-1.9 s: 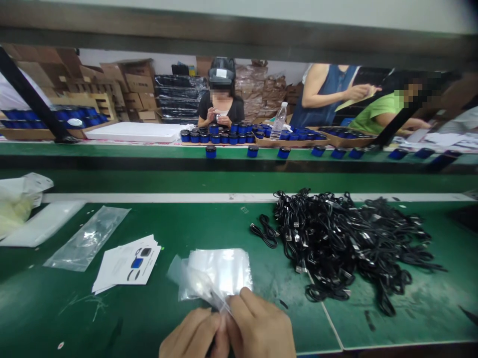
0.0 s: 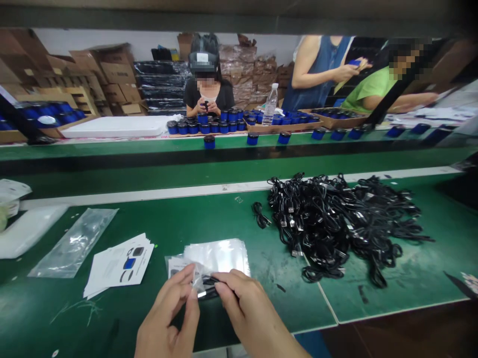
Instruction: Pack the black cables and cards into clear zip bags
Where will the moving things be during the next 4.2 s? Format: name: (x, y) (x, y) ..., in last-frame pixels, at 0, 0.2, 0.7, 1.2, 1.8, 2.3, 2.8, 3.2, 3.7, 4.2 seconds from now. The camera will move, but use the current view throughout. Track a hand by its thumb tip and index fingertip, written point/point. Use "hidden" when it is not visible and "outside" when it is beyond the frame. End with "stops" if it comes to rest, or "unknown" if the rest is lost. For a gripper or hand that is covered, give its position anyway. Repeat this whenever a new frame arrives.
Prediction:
clear zip bag: (190, 276) (190, 278) (190, 275) (191, 277) (193, 280) (200, 280) (205, 285) (223, 306) (207, 335) (212, 326)
folded white instruction card: (181, 270) (181, 270) (182, 268) (184, 271) (186, 271) (193, 270) (200, 272) (221, 299) (203, 336) (210, 328)
coiled black cable: (214, 286) (213, 288) (214, 292) (221, 291) (208, 294) (212, 293) (211, 293) (222, 303) (207, 337) (214, 327)
left hand: (194, 293)/(199, 294) (194, 294)/(198, 296) (201, 300)/(204, 303) (196, 299)/(199, 304) (200, 306)/(205, 309) (206, 309)/(209, 313) (204, 313)/(212, 322) (216, 334)/(226, 357) (207, 322)/(203, 335) (206, 296)/(208, 307)
right hand: (222, 283)/(207, 284) (215, 291)/(206, 293) (210, 291)/(215, 315) (216, 293)/(218, 312) (215, 302)/(222, 328) (217, 313)/(202, 312) (225, 315)/(202, 290) (225, 293)/(235, 298) (222, 306)/(218, 296) (229, 305)/(232, 315)

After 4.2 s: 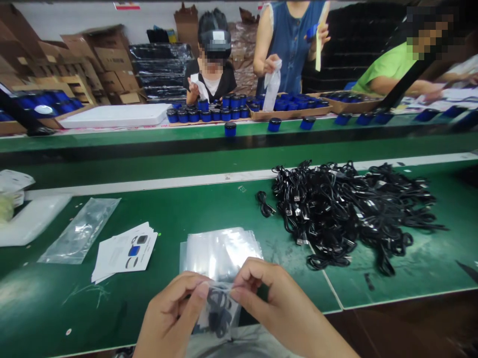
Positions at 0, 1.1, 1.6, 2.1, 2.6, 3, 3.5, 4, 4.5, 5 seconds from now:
clear zip bag: (217, 310) (215, 325) hidden hidden hidden hidden hidden hidden hidden hidden
folded white instruction card: (214, 312) (213, 328) hidden hidden hidden hidden hidden hidden hidden hidden
coiled black cable: (218, 312) (218, 329) hidden hidden hidden hidden hidden hidden hidden hidden
stack of flat printed leaflets: (125, 252) (125, 252) (125, 252) (125, 252) (121, 256) (97, 264) (97, 268) (60, 274) stops
bunch of white instruction cards: hidden hidden hidden hidden hidden hidden (116, 277) (101, 291) (106, 298) (120, 276)
left hand: (209, 282)/(212, 293) (212, 297)/(215, 310) unknown
right hand: (233, 291)/(236, 300) (227, 298)/(220, 308) (232, 284)/(221, 271) (154, 274)/(148, 255) (130, 257)/(131, 233) (125, 253)/(124, 253) (140, 263)/(123, 255) (121, 284)/(109, 276) (127, 281)/(107, 277) (135, 280)/(116, 278)

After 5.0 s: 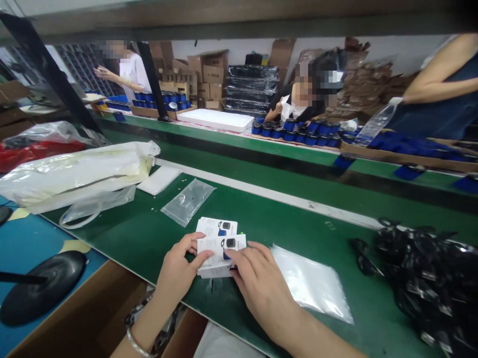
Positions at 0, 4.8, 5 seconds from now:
bunch of white instruction cards: (221, 253) (296, 337) (300, 337)
left hand: (208, 250)/(204, 238) outside outside
right hand: (239, 265)/(226, 254) (318, 351)/outside outside

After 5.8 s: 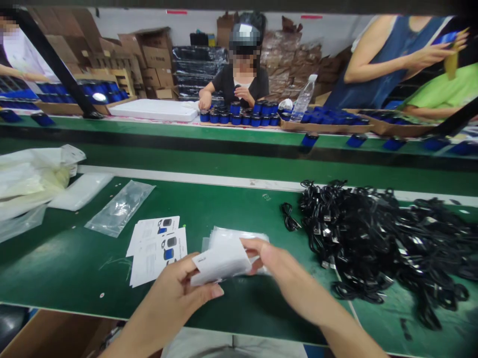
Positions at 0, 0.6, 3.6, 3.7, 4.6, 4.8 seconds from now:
bunch of white instruction cards: (223, 261) (246, 209) stops
clear zip bag: hidden hidden (215, 279) (215, 276) (206, 254) (201, 254)
folded white instruction card: hidden hidden hidden hidden (226, 295) (225, 309)
left hand: (223, 285)/(223, 272) (171, 259)/(167, 228) unknown
right hand: (253, 251)/(232, 251) (255, 210)/(252, 208) (249, 281)/(245, 294) (258, 249)/(254, 255) (253, 308)/(255, 323) (234, 317)/(240, 291)

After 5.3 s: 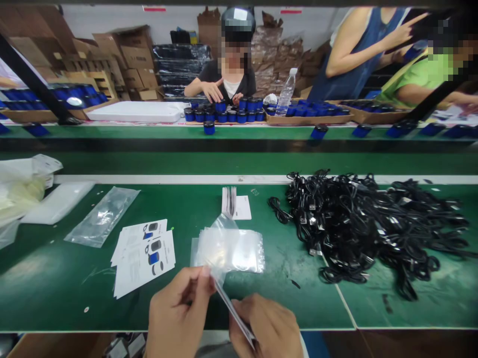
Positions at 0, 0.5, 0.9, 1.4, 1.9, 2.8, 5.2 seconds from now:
coiled black cable: (279, 210) (279, 210) (279, 210) (279, 210) (278, 202) (222, 287) outside
clear zip bag: (214, 253) (207, 255) (217, 258) (214, 268) (204, 277) (199, 273) outside
folded white instruction card: (234, 312) (244, 302) (238, 321) (221, 276) (200, 273) (190, 268) outside
left hand: (208, 273)/(211, 283) (218, 283)/(216, 301) (219, 284)/(217, 302) (227, 304)/(231, 310) (217, 296)/(220, 307) (210, 288)/(215, 283) (230, 340)/(220, 305)
right hand: (237, 309)/(232, 311) (249, 301)/(243, 289) (259, 322)/(245, 312) (246, 307)/(236, 315) (260, 219)/(262, 219) (234, 300)/(216, 280) outside

